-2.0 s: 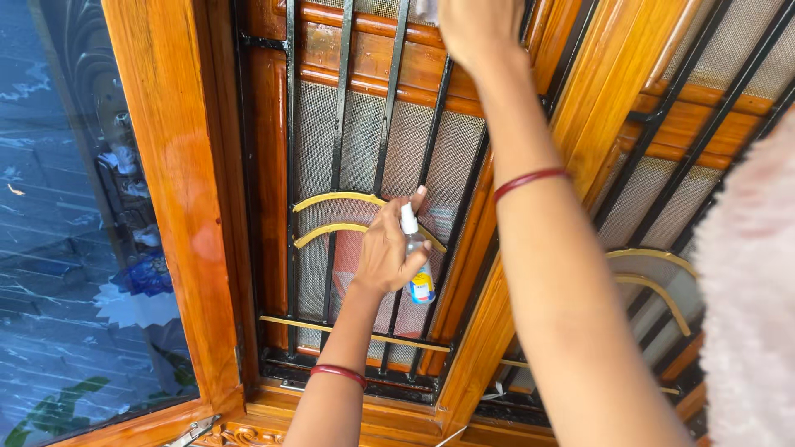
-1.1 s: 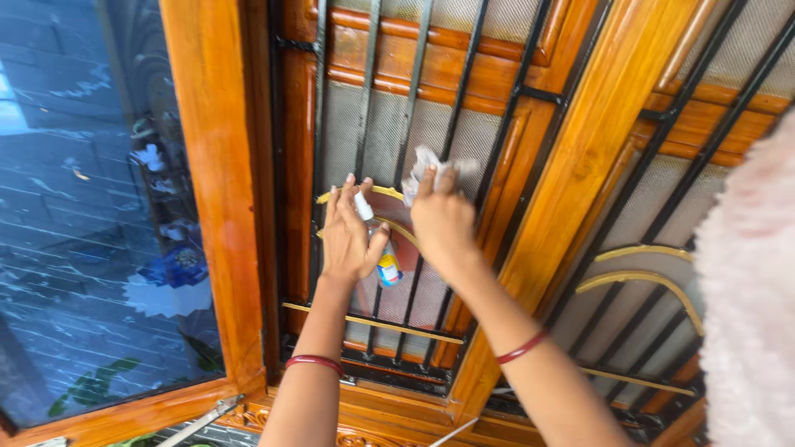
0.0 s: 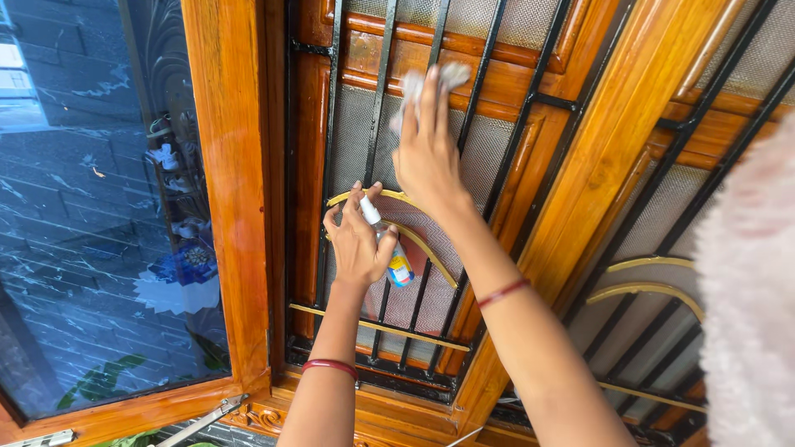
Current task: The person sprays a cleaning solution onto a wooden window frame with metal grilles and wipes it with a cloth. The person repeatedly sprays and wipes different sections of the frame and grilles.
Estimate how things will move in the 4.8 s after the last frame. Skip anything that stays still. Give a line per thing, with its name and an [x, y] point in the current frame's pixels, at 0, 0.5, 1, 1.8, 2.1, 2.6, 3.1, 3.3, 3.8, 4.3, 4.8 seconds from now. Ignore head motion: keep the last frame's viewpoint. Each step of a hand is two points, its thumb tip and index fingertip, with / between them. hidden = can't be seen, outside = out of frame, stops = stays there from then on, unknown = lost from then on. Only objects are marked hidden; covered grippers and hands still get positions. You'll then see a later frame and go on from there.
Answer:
light grey cleaning cloth: [426, 89] [461, 46] [472, 102] [488, 153] [540, 96] [464, 235] [380, 48] [385, 78] [331, 54] [339, 72] [343, 42]
left hand: [391, 226]/[364, 193] [393, 227]/[367, 193] [391, 228]/[362, 192] [395, 228]/[364, 193] [394, 228]/[365, 192] [393, 229]/[363, 191] [389, 221]/[358, 185] stops
right hand: [403, 143]/[416, 96] [443, 90]/[453, 56] [486, 114]/[486, 83] [508, 165]/[502, 132] [514, 134]/[519, 93] [459, 223]/[461, 214] [381, 80]/[391, 25] [401, 100]/[392, 63] [363, 63]/[335, 24] [351, 94]/[344, 51] [354, 37]/[356, 19]

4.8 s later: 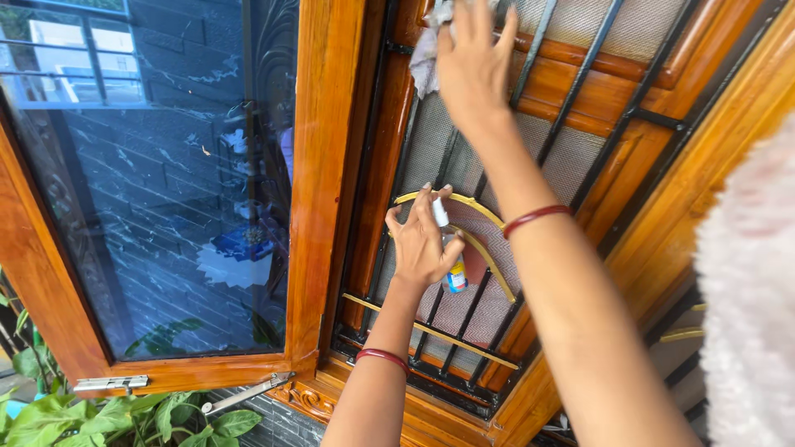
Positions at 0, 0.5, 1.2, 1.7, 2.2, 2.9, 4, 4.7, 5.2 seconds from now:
small clear spray bottle with white nozzle: [451, 250] [452, 252] [451, 247] [450, 250] [450, 249] [447, 250] [363, 64] [390, 123] [386, 188]
light grey cleaning cloth: [435, 50] [431, 94] [418, 38] [442, 69] [396, 57] hidden [465, 95] stops
left hand: [458, 233]/[430, 188] [459, 233]/[433, 194] [458, 234]/[434, 192] [460, 233]/[431, 190] [458, 233]/[434, 192] [455, 233]/[429, 190] [369, 80]/[367, 31] [418, 106]/[405, 48] [398, 168]/[394, 129]
right hand: [446, 46]/[450, 28] [446, 108]/[426, 101] [401, 39]/[397, 20] [397, 57]/[394, 45] [415, 60]/[413, 67] unknown

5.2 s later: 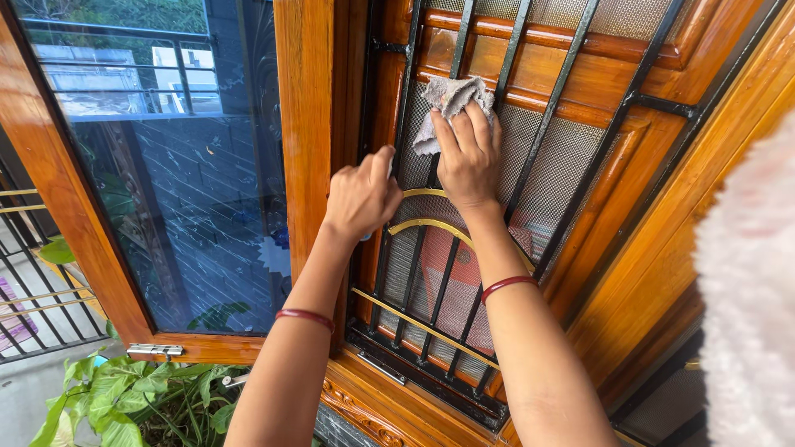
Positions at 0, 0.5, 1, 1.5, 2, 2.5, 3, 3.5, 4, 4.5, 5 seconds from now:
small clear spray bottle with white nozzle: [379, 199] [375, 219] [344, 237] [343, 237] [339, 240] [337, 260] [330, 264] stops
light grey cleaning cloth: [452, 106] [456, 111] [384, 42] [383, 46] [367, 118] [385, 236] [370, 113] [365, 171] [365, 264] [413, 134] [395, 187]
left hand: [392, 180]/[387, 144] [380, 216]/[376, 184] [355, 221]/[340, 183] [350, 219]/[330, 185] [347, 221]/[324, 187] [352, 247]/[343, 205] [338, 247]/[323, 214] [337, 246]/[318, 213] [335, 250]/[317, 215] [338, 252]/[321, 219] [338, 253]/[320, 223]
right hand: [444, 132]/[436, 112] [451, 133]/[443, 115] [417, 44]/[410, 13] [375, 91]/[358, 42] [360, 155]/[347, 121] [379, 200]/[364, 194] [356, 153]/[346, 117] [350, 207]/[341, 180] [360, 256]/[360, 248] [382, 135]/[388, 110] [368, 197]/[374, 176]

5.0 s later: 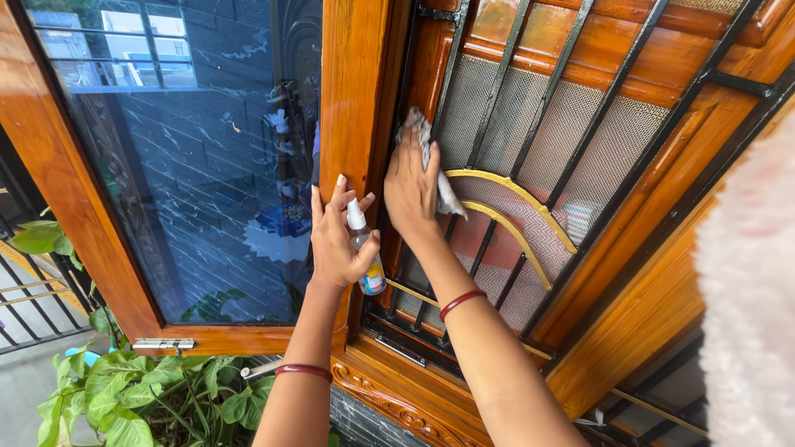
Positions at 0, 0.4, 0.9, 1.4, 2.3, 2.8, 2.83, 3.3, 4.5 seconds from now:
small clear spray bottle with white nozzle: [365, 248] [366, 253] [364, 246] [366, 248] [365, 248] [362, 250] [363, 251] [367, 254] [464, 186]
light grey cleaning cloth: [426, 155] [416, 264] [402, 49] [393, 113] [444, 37] [422, 112] [421, 122] [496, 21] [595, 204]
left hand: [372, 231]/[352, 198] [372, 234]/[353, 199] [371, 230]/[354, 194] [372, 228]/[350, 194] [371, 227]/[352, 195] [370, 231]/[349, 198] [370, 232]/[350, 198] [373, 234]/[356, 199] [481, 187]/[464, 136]
right hand: [396, 167]/[402, 142] [399, 235]/[395, 230] [391, 80]/[389, 34] [380, 148]/[373, 114] [431, 70]/[432, 41] [414, 137]/[427, 118] [412, 147]/[426, 127] [480, 59]/[481, 24] [589, 238]/[577, 207]

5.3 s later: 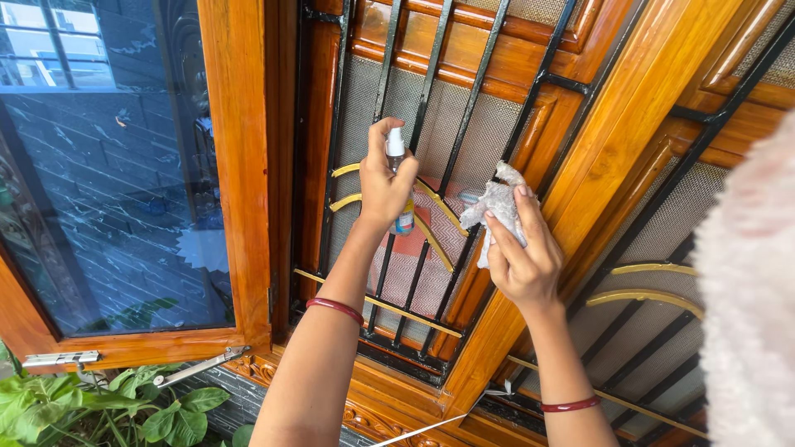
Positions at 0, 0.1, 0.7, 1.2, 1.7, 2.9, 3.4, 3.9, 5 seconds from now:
small clear spray bottle with white nozzle: [399, 181] [403, 179] [432, 208] [445, 228] [460, 244] [432, 221] [432, 218] [432, 217] [437, 235]
light grey cleaning cloth: [496, 209] [496, 208] [509, 224] [528, 232] [565, 240] [552, 129] [517, 206] [503, 200] [469, 193]
left hand: [411, 158]/[401, 120] [413, 160]/[398, 118] [445, 188]/[439, 149] [462, 209]/[458, 174] [477, 236]/[478, 204] [435, 228]/[437, 194] [435, 226]/[436, 192] [434, 228]/[435, 191] [433, 248]/[443, 203]
right hand: [498, 230]/[487, 214] [499, 233]/[488, 217] [511, 245]/[501, 226] [521, 253]/[522, 230] [549, 266]/[569, 244] [508, 151]/[527, 110] [483, 228]/[491, 196] [508, 206]/[501, 178] [479, 218]/[459, 201]

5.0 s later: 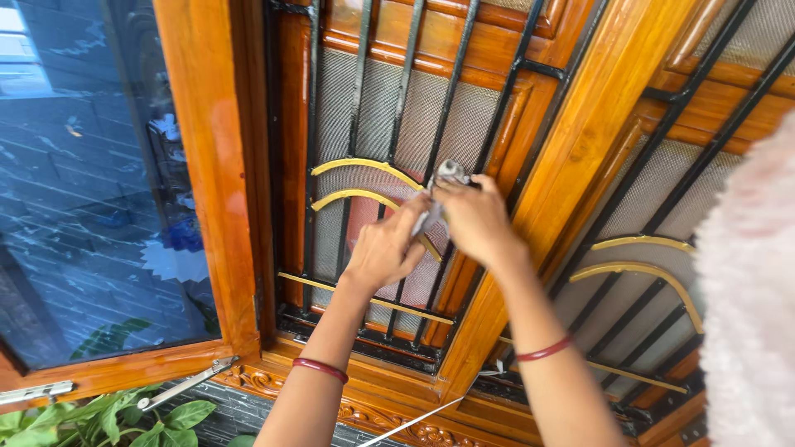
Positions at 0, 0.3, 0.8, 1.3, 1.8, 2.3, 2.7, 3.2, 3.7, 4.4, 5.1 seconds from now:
small clear spray bottle with white nozzle: [419, 226] [426, 226] [378, 234] [369, 225] [353, 221] [331, 214] [311, 208] [278, 204] [266, 203] [268, 209] [269, 215]
light grey cleaning cloth: [447, 181] [461, 172] [475, 81] [446, 147] [425, 72] [407, 111] [384, 187] [369, 44] [358, 127] [321, 50] [325, 197]
left hand: [416, 239]/[423, 193] [423, 246]/[430, 196] [387, 240]/[385, 193] [378, 232]/[368, 175] [362, 228]/[352, 178] [339, 219]/[328, 167] [315, 217]/[307, 174] [283, 208]/[275, 172] [268, 212]/[262, 180] [270, 219]/[264, 187] [274, 223]/[263, 191]
right hand: [458, 207]/[437, 190] [451, 204]/[433, 174] [466, 97]/[464, 69] [428, 168]/[424, 156] [423, 86]/[422, 35] [391, 130]/[399, 97] [391, 168]/[386, 155] [355, 73]/[342, 38] [348, 148]/[349, 139] [337, 74]/[337, 33] [323, 174]/[325, 154]

